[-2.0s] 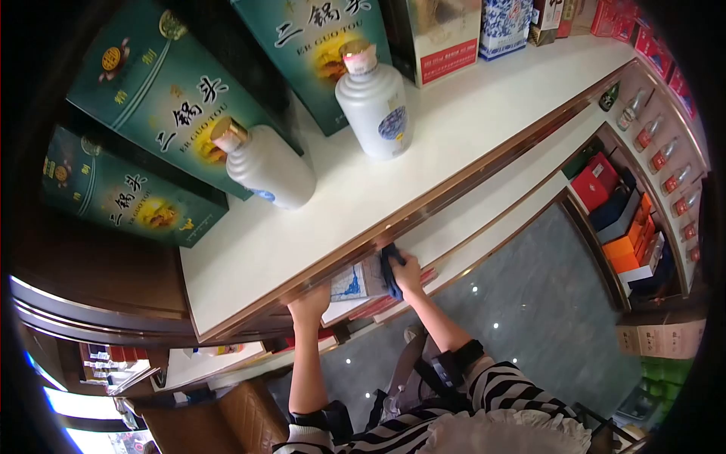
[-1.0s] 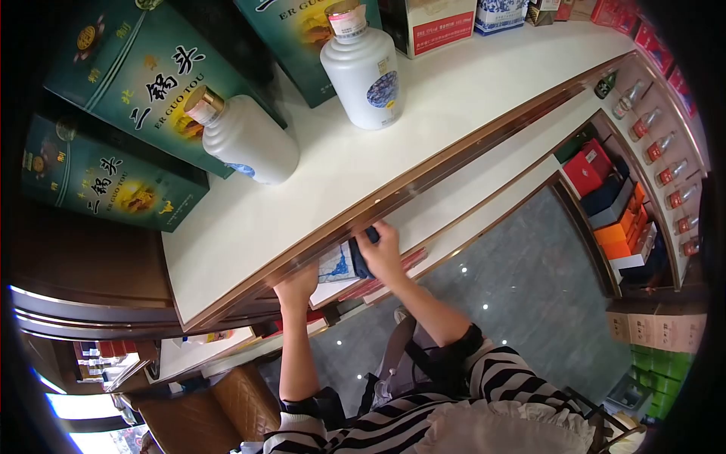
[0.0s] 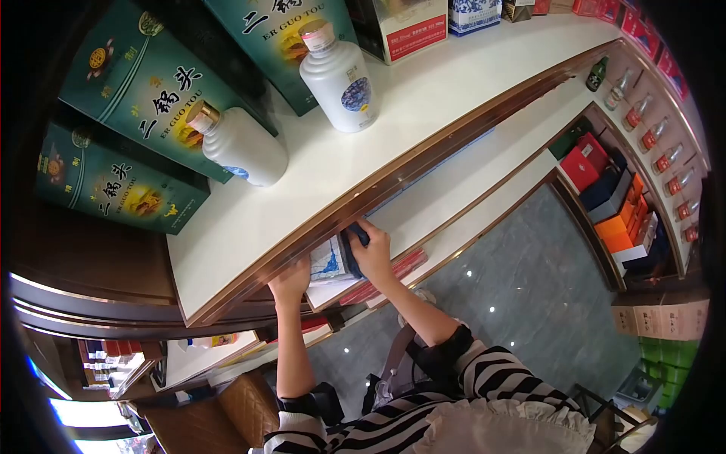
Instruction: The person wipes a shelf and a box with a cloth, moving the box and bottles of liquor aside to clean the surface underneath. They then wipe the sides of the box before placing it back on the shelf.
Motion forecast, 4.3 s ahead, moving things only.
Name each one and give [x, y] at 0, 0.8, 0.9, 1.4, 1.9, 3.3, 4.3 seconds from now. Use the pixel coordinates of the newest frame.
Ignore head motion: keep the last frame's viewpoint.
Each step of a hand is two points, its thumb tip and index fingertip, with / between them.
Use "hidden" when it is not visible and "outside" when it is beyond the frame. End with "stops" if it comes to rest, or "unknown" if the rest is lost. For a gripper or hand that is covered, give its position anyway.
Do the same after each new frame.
dark blue cloth: [352, 249] [352, 248] [358, 245] [367, 239] [375, 253] [359, 245] [378, 256]
blue and white patterned liquor box: [329, 261] [328, 262] [332, 260] [336, 257] [343, 255] [334, 259] [340, 257]
right hand: [353, 231]/[353, 217] [351, 229]/[350, 217] [359, 232]/[359, 219] [366, 227]/[368, 215] [377, 246]/[377, 238] [361, 233]/[360, 217] [377, 249]/[378, 241]

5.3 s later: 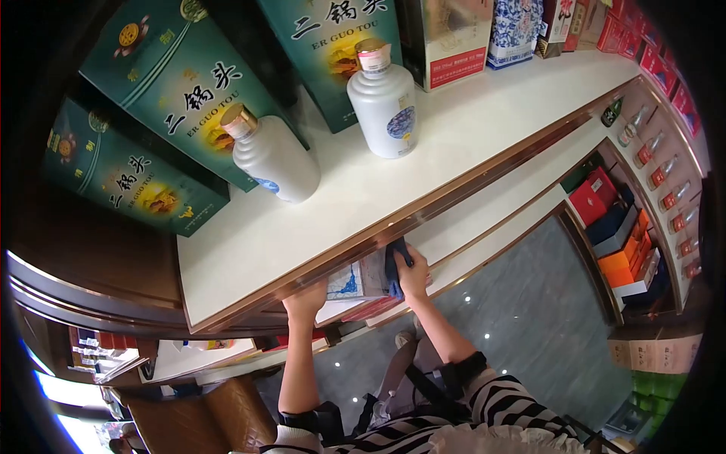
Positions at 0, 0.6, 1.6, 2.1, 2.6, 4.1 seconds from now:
dark blue cloth: [395, 267] [390, 293] [399, 256] [400, 258] [411, 275] [389, 258]
blue and white patterned liquor box: [355, 280] [350, 283] [334, 290] [332, 291] [348, 283] [365, 273]
left hand: [321, 268]/[316, 257] [324, 272]/[312, 259] [279, 283]/[282, 281] [384, 314]/[322, 299] [348, 303]/[315, 274] [341, 252]/[338, 243]
right hand: [396, 253]/[397, 245] [393, 285]/[394, 274] [396, 217]/[376, 222] [394, 224]/[373, 225] [419, 261]/[394, 263] [387, 246]/[388, 235]

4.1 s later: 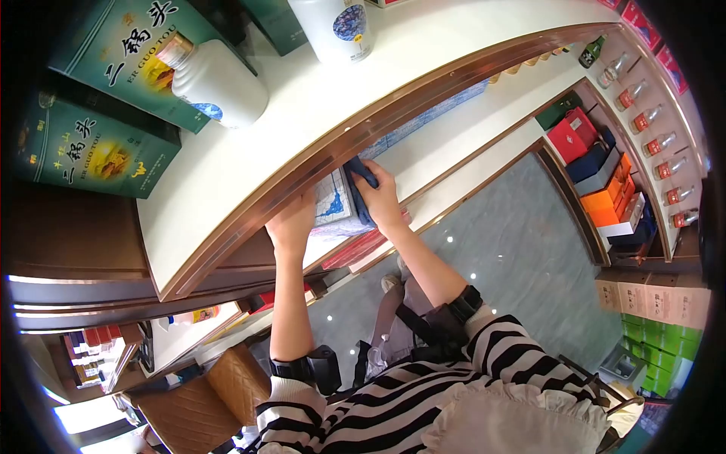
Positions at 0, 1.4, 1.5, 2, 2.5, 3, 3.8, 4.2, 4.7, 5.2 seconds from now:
dark blue cloth: [358, 187] [365, 189] [357, 193] [387, 192] [371, 206] [355, 185] [357, 187] [375, 213] [355, 187] [387, 190]
blue and white patterned liquor box: [334, 204] [335, 204] [332, 206] [344, 203] [343, 202] [335, 201] [336, 202] [348, 199] [335, 203] [349, 198]
right hand: [355, 174]/[355, 163] [362, 176]/[360, 164] [353, 177]/[353, 163] [384, 181]/[382, 177] [368, 200]/[368, 194] [353, 166]/[353, 150] [354, 170]/[354, 154] [379, 206]/[376, 198] [353, 172]/[354, 157] [386, 180]/[384, 176]

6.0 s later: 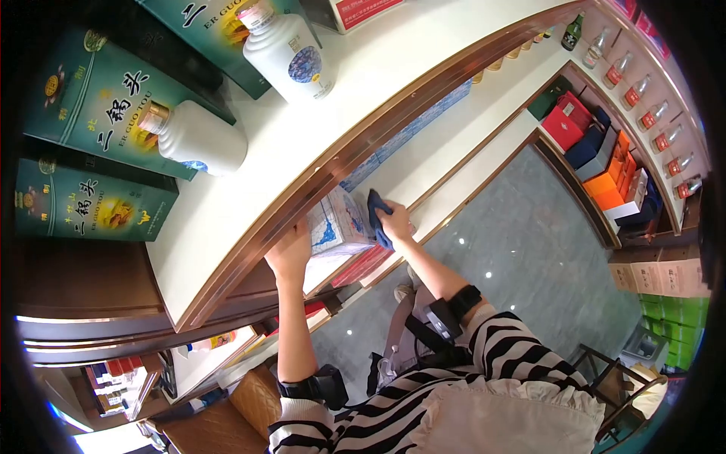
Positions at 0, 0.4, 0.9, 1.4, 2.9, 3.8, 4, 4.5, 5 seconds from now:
dark blue cloth: [378, 218] [353, 211] [367, 205] [375, 231] [358, 220] [372, 238] [380, 240] [360, 225] [353, 213]
right hand: [375, 210]/[376, 204] [351, 202]/[350, 191] [365, 198]/[364, 193] [374, 224]/[372, 218] [361, 213]/[359, 205] [373, 230]/[371, 221] [381, 235]/[380, 225] [362, 219]/[360, 209] [351, 201]/[348, 191]

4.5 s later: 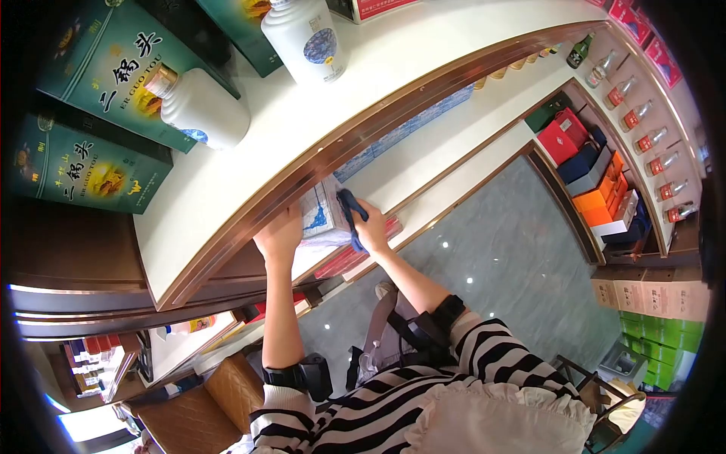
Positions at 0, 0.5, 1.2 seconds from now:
dark blue cloth: [351, 216] [347, 202] [368, 202]
right hand: [353, 210]/[352, 199] [346, 190]/[343, 180] [365, 196]/[363, 191]

